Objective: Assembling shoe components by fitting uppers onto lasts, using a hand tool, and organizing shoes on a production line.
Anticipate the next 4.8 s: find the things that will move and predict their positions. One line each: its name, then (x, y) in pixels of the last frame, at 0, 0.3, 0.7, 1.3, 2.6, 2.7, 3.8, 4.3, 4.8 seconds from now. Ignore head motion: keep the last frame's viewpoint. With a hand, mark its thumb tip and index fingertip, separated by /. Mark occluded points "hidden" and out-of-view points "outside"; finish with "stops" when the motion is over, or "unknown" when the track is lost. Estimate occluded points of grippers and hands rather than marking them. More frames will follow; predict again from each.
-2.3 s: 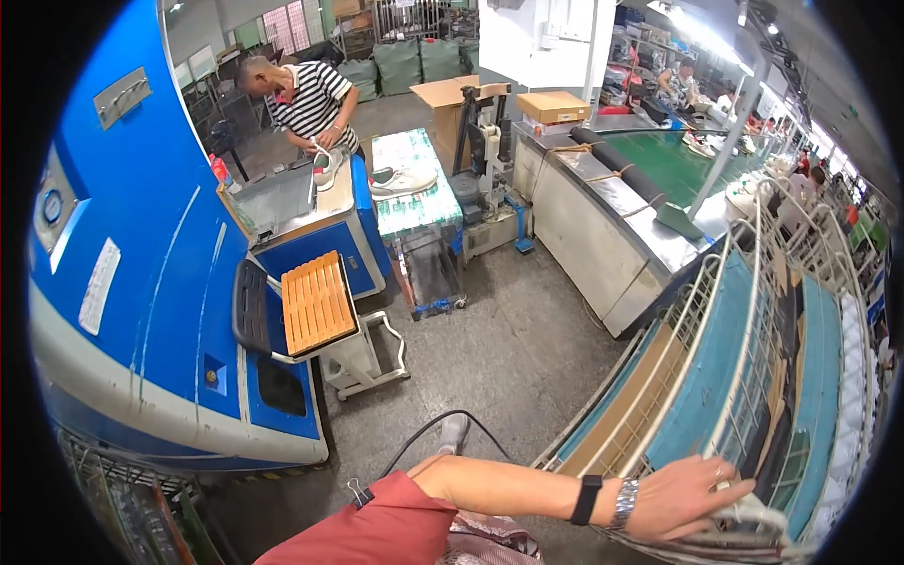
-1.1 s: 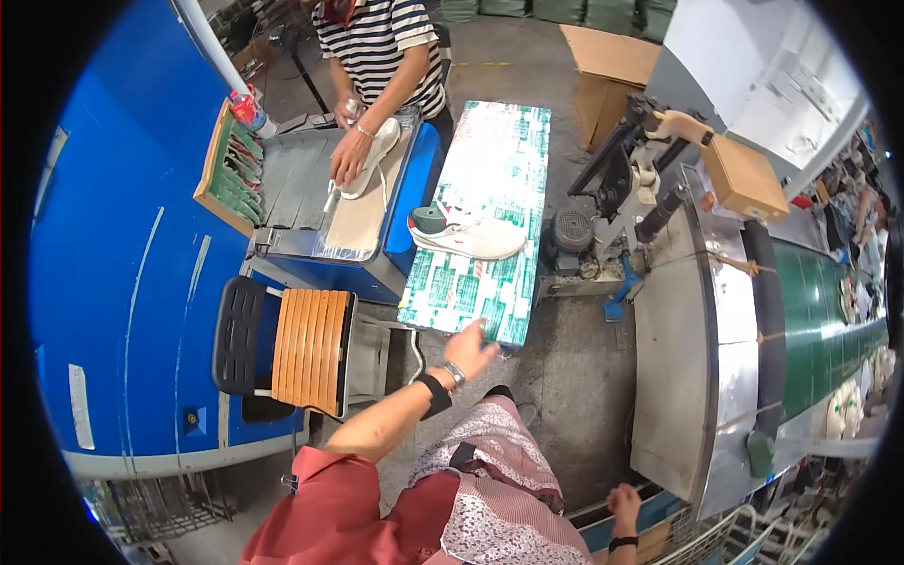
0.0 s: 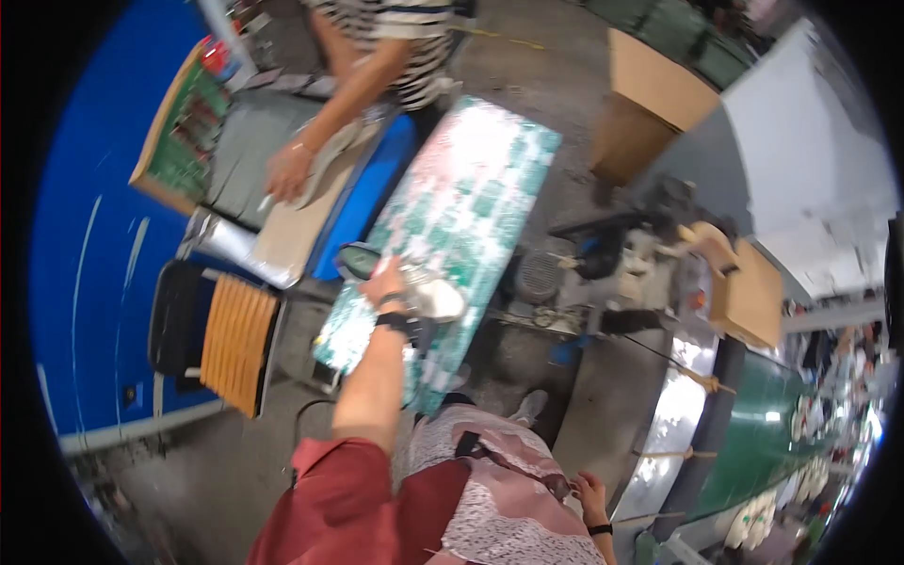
white sneaker with gum sole: (420, 291) (528, 347) (680, 396) (676, 346) (614, 439) (584, 443) (698, 430) stops
white sneaker with gum sole: (328, 158) (328, 158) (328, 158) (328, 158) (328, 158) (328, 158) (328, 158) (392, 267) (638, 426)
green shoe last: (359, 261) (489, 302) (677, 353) hidden (679, 346) (676, 363) (659, 482) (670, 475) (672, 485)
left hand: (400, 258)/(367, 284) (492, 332)/(498, 322) (663, 381)/(655, 365) (644, 326)/(661, 333) (564, 425)/(564, 404) (532, 432)/(534, 413) (597, 394)/(606, 374) (382, 288)/(375, 259) (594, 415)/(622, 396)
right hand: (579, 479)/(579, 475) (624, 431)/(626, 413) (693, 393)/(707, 363) (688, 336)/(723, 296) (683, 351)/(647, 334) (685, 341)/(650, 329) (657, 483)/(666, 485) (634, 486)/(657, 479) (644, 417)/(608, 408)

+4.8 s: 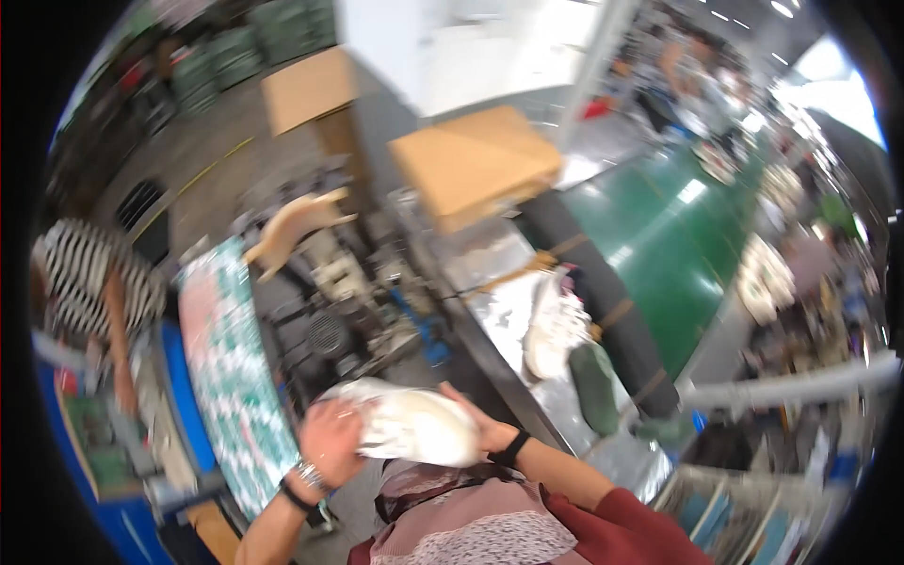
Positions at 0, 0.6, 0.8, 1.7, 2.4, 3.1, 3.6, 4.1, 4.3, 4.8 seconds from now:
white sneaker with gum sole: (407, 424) (382, 324) (339, 327) (355, 320) (376, 434) (473, 378) (583, 311) (558, 316) (564, 318) (541, 299)
green shoe last: hidden hidden hidden hidden (337, 331) (592, 317) (596, 364) (603, 376) stops
white wire rack with blue shelves: (734, 523) (734, 523) (734, 523) (734, 523) (734, 523) (734, 523) (734, 523) (734, 523) (734, 523) (754, 547)
left hand: (364, 445)/(366, 413) (410, 380)/(368, 333) (403, 388)/(375, 352) (346, 347)/(377, 327) (325, 425)/(349, 405) (438, 382)/(423, 354) (560, 289)/(552, 270) (536, 284)/(536, 276) (541, 283)/(538, 277) (525, 260)/(528, 253)
right hand: (448, 386)/(421, 402) (383, 307)/(399, 241) (323, 332)/(335, 249) (343, 354)/(349, 273) (372, 332)/(356, 336) (577, 365)/(611, 334) (588, 376)/(606, 363) (708, 432)/(729, 427) (782, 469)/(803, 461) (764, 488)/(772, 485)

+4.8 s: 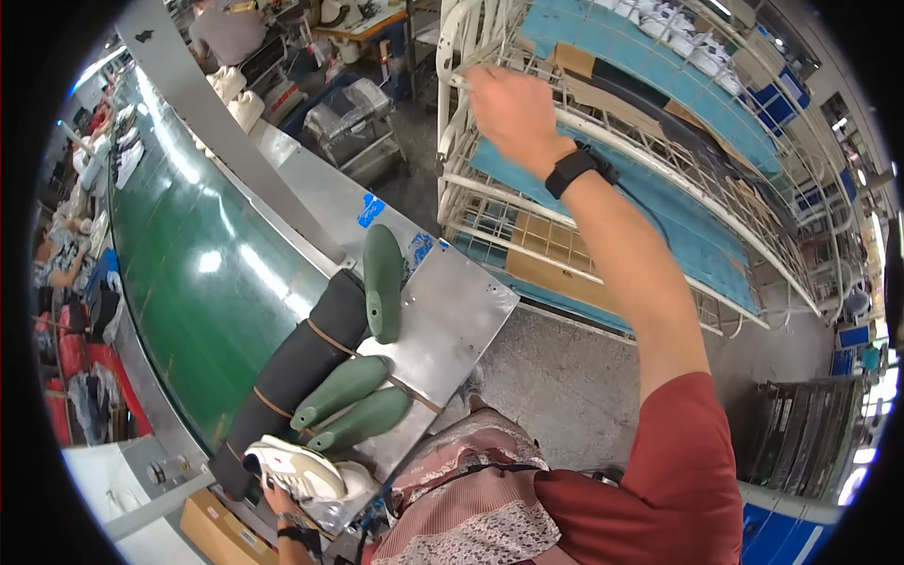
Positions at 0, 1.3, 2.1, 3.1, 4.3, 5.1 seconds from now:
white sneaker with gum sole: (353, 483) (318, 490) (203, 377) stops
white sneaker with gum sole: (297, 469) (260, 468) (178, 359) stops
green shoe last: (362, 420) (362, 420) (371, 407) (377, 411) (538, 406) hidden
green shoe last: (340, 390) (340, 390) (352, 378) (346, 392) (567, 396) hidden
green shoe last: (383, 282) (383, 282) (421, 321) hidden hidden hidden
white wire rack with blue shelves: (621, 177) (611, 214) (663, 216) stops
left hand: (272, 475)/(266, 465) (256, 485)/(255, 481) (342, 443)/(313, 391) (386, 453)/(330, 452) (560, 439)/(519, 418) (569, 336)/(565, 325)
right hand: (477, 95)/(474, 77) (678, 179)/(700, 163) (439, 341)/(436, 335) (547, 283)/(552, 278) (574, 409)/(566, 393) (567, 295)/(561, 299)

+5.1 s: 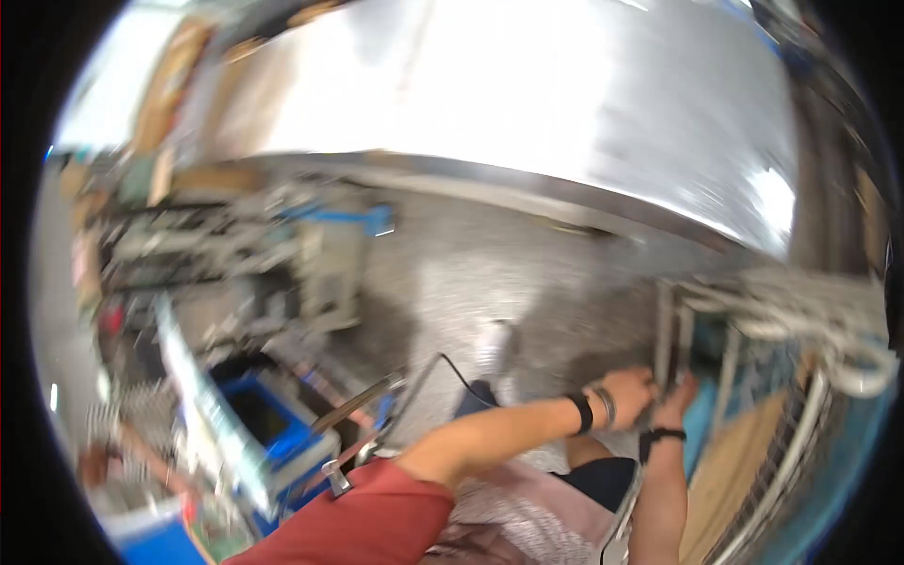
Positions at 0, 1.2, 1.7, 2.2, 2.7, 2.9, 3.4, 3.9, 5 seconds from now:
white sneaker with gum sole: hidden (187, 439) (106, 287) (89, 257) (86, 274) (85, 270) (78, 277) (157, 369) (186, 94)
green shoe last: hidden hidden (116, 307) (94, 280) hidden hidden hidden (107, 285) (407, 26)
left hand: (644, 411)/(660, 398) (223, 446)/(211, 443) (126, 328)/(103, 298) (107, 279)/(93, 279) (147, 307)/(143, 303) (140, 303)/(150, 268) (130, 291)/(145, 254) (199, 416)/(202, 391) (187, 401)/(170, 390)
right hand: (694, 379)/(684, 370) (413, 336)/(436, 320) (111, 253)/(135, 226) (94, 243)/(90, 205) (98, 285)/(81, 240) (97, 288)/(81, 242) (96, 296)/(70, 246) (100, 247)/(111, 284) (409, 21)/outside

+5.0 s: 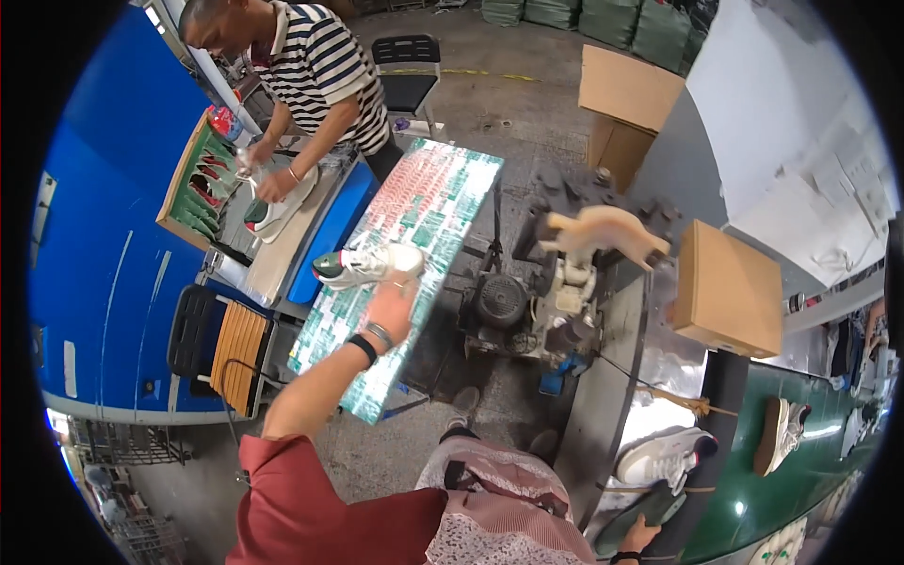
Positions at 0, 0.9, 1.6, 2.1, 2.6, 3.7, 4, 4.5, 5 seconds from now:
white sneaker with gum sole: (664, 459) (664, 459) (664, 459) (664, 459) (664, 459) (664, 459) (664, 459) (636, 444) (748, 451)
white sneaker with gum sole: (370, 266) (536, 416) (561, 321) (560, 319) (578, 322) (597, 436) (660, 451) (652, 442) (766, 440)
green shoe last: (638, 517) (639, 517) (639, 517) (639, 517) (639, 517) (639, 517) (639, 517) (666, 493) (631, 525)
green shoe last: (329, 264) hidden hidden hidden hidden (671, 444) (643, 494) (596, 509) (585, 509)
left hand: (409, 316)/(415, 281) (486, 415)/(492, 385) (551, 349)/(553, 319) (581, 401)/(585, 383) (510, 453)/(527, 444) (602, 439)/(610, 422) (674, 449)/(686, 431) (658, 443)/(660, 419) (774, 439)/(774, 425)
right hand: (643, 514)/(653, 518) (587, 440)/(549, 430) (548, 348)/(605, 296) (548, 369)/(600, 322) (556, 386)/(626, 343) (664, 508)/(709, 508) (635, 532)/(661, 544) (647, 496)/(669, 512) (636, 493)/(660, 494)

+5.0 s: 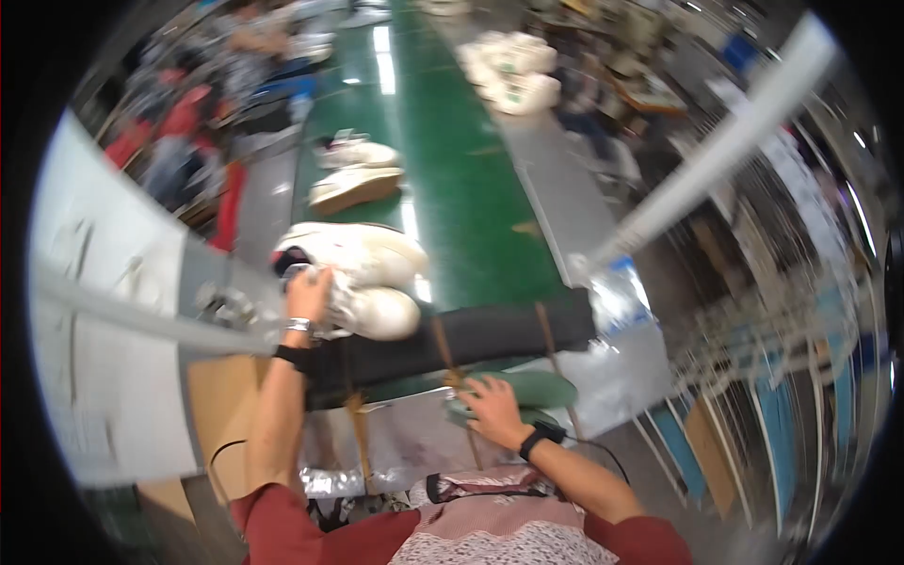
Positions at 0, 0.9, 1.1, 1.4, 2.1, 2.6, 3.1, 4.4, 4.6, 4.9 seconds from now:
white sneaker with gum sole: (367, 311) (355, 252) stops
white sneaker with gum sole: (353, 254) (346, 202) stops
green shoe last: (510, 417) (591, 438) (636, 462) (653, 444) hidden hidden hidden hidden hidden hidden
green shoe last: (520, 393) (608, 449) (653, 467) (657, 467) hidden hidden hidden hidden hidden hidden
left hand: (338, 277)/(325, 281) (602, 476)/(577, 433) (640, 488)/(635, 449) (643, 468)/(650, 444) (608, 497)/(605, 485) outside outside outside outside outside
right hand: (472, 423)/(462, 395) (606, 471)/(597, 454) (650, 474)/(641, 465) (661, 468)/(658, 467) (644, 450)/(648, 441) (601, 445)/(594, 429) (559, 468)/(550, 452) outside outside outside

